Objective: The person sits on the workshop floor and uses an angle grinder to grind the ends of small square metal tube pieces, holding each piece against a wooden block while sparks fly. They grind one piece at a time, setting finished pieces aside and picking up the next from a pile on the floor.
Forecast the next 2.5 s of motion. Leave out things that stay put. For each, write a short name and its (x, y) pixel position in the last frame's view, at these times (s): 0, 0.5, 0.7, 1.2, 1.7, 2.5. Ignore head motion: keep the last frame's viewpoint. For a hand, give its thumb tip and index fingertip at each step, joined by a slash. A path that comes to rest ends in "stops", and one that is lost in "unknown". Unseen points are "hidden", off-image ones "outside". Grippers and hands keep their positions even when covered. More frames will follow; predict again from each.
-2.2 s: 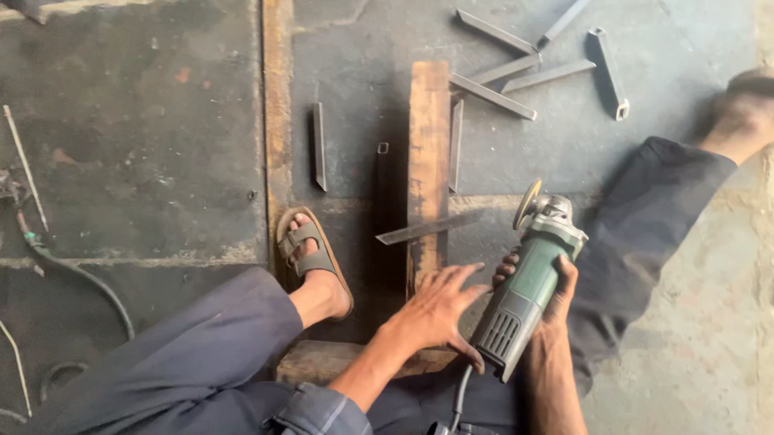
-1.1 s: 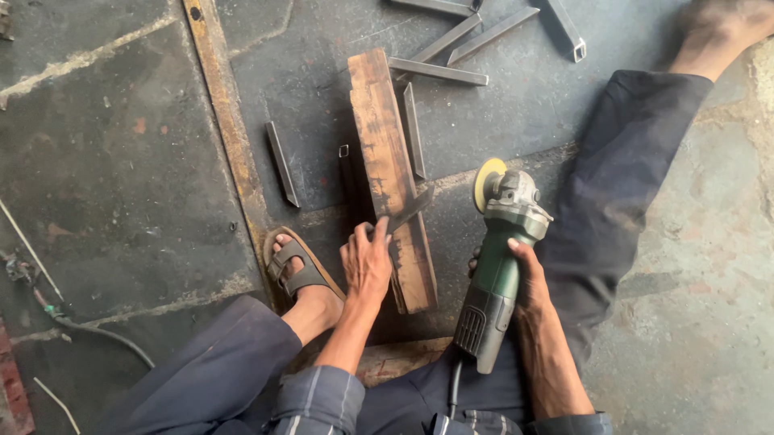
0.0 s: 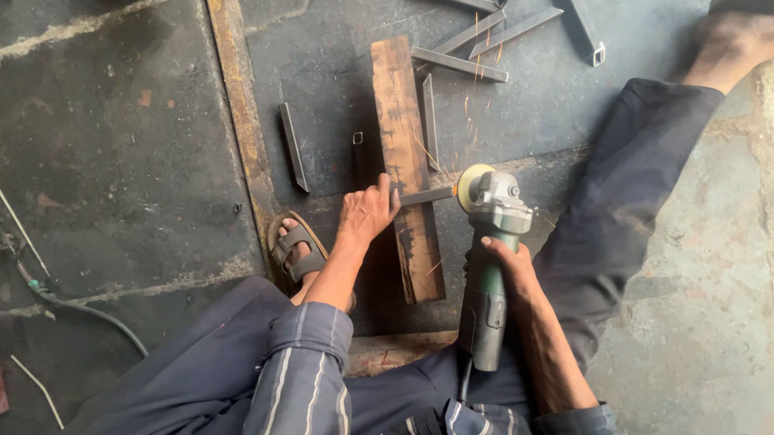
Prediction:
green angle grinder: (492, 266) (490, 266) (490, 264) (526, 268) (537, 267) (523, 246)
square metal tube piece: hidden hidden hidden (301, 140) (326, 135) outside
left hand: (396, 188)/(383, 179) (396, 188)/(383, 173) (397, 188)/(384, 171) (326, 159)/(316, 166) (331, 180)/(313, 162) outside
right hand: (488, 241)/(478, 246) (485, 239)/(478, 243) (485, 241)/(476, 244) (536, 240)/(516, 242) (550, 241)/(524, 243) (534, 221)/(512, 225)

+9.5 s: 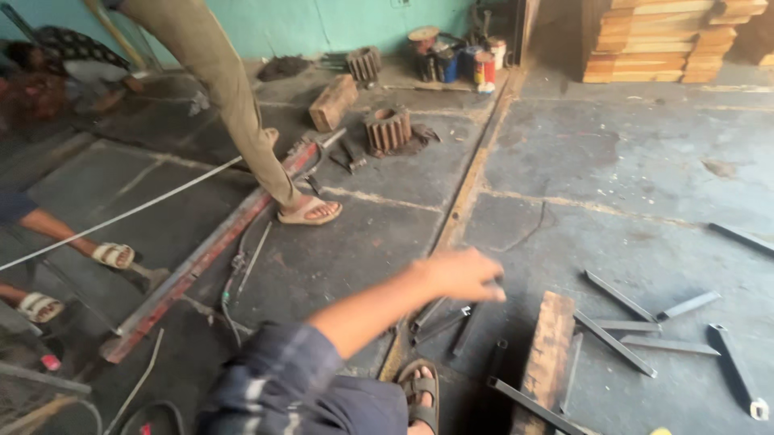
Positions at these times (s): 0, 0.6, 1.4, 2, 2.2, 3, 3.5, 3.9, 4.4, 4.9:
square metal tube piece: (538, 408) (518, 419) (514, 420) (513, 421) (514, 423) (512, 420) (514, 420) (517, 421) (513, 421) (512, 417)
left hand: (496, 299)/(494, 280) (514, 422)/(519, 375) (502, 423)/(534, 413) (512, 428)/(540, 412) (502, 424)/(539, 414) (505, 421)/(540, 412) (503, 422)/(537, 411) (506, 421)/(540, 411) (501, 421)/(535, 411) (498, 418)/(532, 407)
right hand: (621, 406)/(603, 410) outside outside outside outside outside outside outside outside outside

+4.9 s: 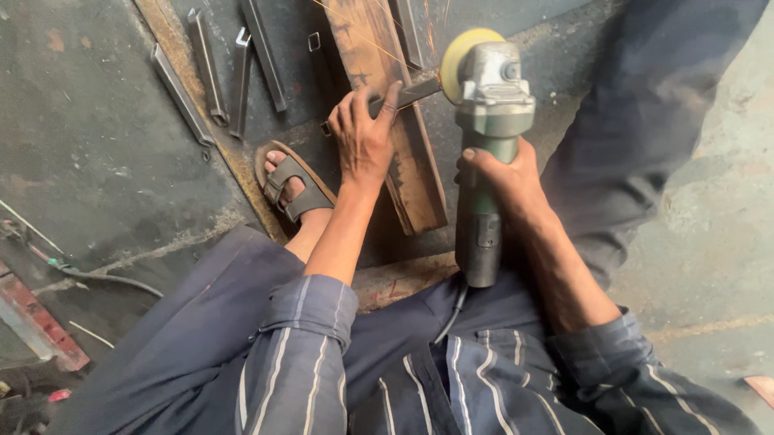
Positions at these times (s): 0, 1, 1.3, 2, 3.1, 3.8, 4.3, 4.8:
green angle grinder: (487, 161) (515, 153) (513, 155) (515, 153) (509, 158) (485, 167) (490, 165) (510, 161)
square metal tube piece: (389, 103) (372, 87) (370, 88) (372, 88) (384, 91) (382, 97) (384, 98) (379, 80)
left hand: (378, 117)/(397, 80) (372, 94)/(353, 91) (407, 149)/(413, 135) (409, 142)/(416, 128) (381, 102)/(389, 67) (392, 103)/(396, 74) (381, 107)/(396, 76) (385, 85)/(333, 53)
right hand: (471, 153)/(474, 141) (514, 131)/(500, 134) (513, 131)/(499, 133) (514, 132)/(500, 133) (508, 136)/(495, 136) (477, 145)/(470, 143) (481, 140)/(476, 142) (509, 136)/(497, 139)

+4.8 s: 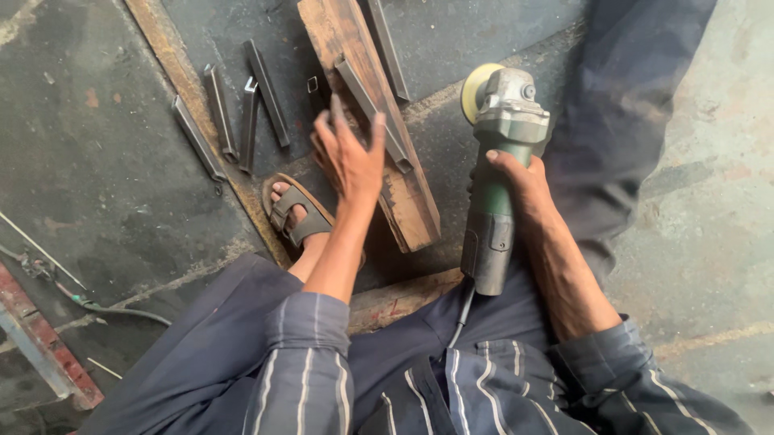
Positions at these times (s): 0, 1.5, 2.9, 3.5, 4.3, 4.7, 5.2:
green angle grinder: (498, 179) (473, 199) (471, 195) (474, 197) (486, 191) (459, 194) (468, 191)
square metal tube piece: (373, 114) (371, 139) stops
left hand: (379, 118)/(331, 93) (342, 160)/(370, 126) (342, 159)/(367, 125) (340, 160)/(366, 125) (336, 162)/(362, 127) stops
right hand: (494, 155)/(485, 160) (463, 175)/(456, 177) (461, 177)/(454, 179) (463, 175)/(456, 177) (482, 162)/(472, 168) (448, 174)/(442, 175) (458, 165)/(451, 169)

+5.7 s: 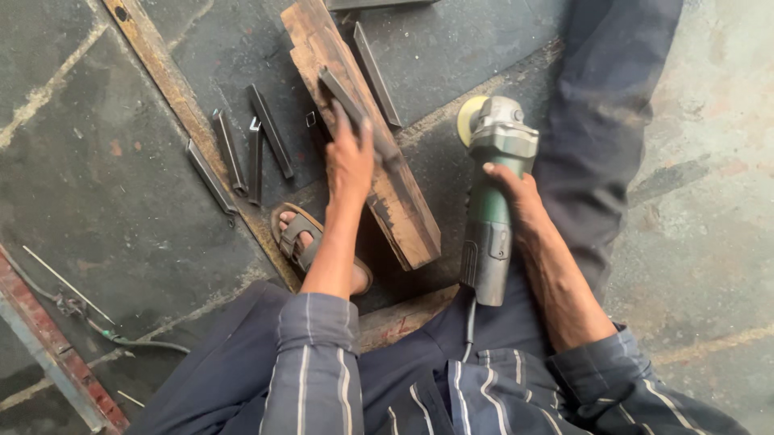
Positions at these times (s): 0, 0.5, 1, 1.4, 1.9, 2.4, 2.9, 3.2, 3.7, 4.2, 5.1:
green angle grinder: (493, 199) (506, 201) (491, 200) (477, 208) (484, 198) (483, 197) (479, 196) (485, 192) (480, 194) (474, 192) (496, 184)
square metal tube piece: (358, 116) (413, 133) stops
square metal tube piece: (322, 147) (324, 152) (346, 152) (373, 161) (381, 156) stops
left hand: (365, 122)/(334, 104) (342, 163)/(319, 164) (330, 164)/(332, 150) (346, 179)/(367, 149) (361, 177)/(376, 140) (363, 175)/(378, 140) (360, 178)/(377, 140) (361, 179)/(376, 142) (362, 179)/(377, 141) (361, 179)/(376, 141) (351, 167)/(372, 136)
right hand: (490, 167)/(481, 172) (507, 170)/(492, 177) (488, 173)/(477, 179) (463, 187)/(462, 187) (470, 188)/(470, 189) (471, 187)/(470, 188) (464, 186)/(464, 188) (471, 179)/(470, 184) (468, 184)/(467, 188) (463, 181)/(460, 186) (485, 162)/(481, 168)

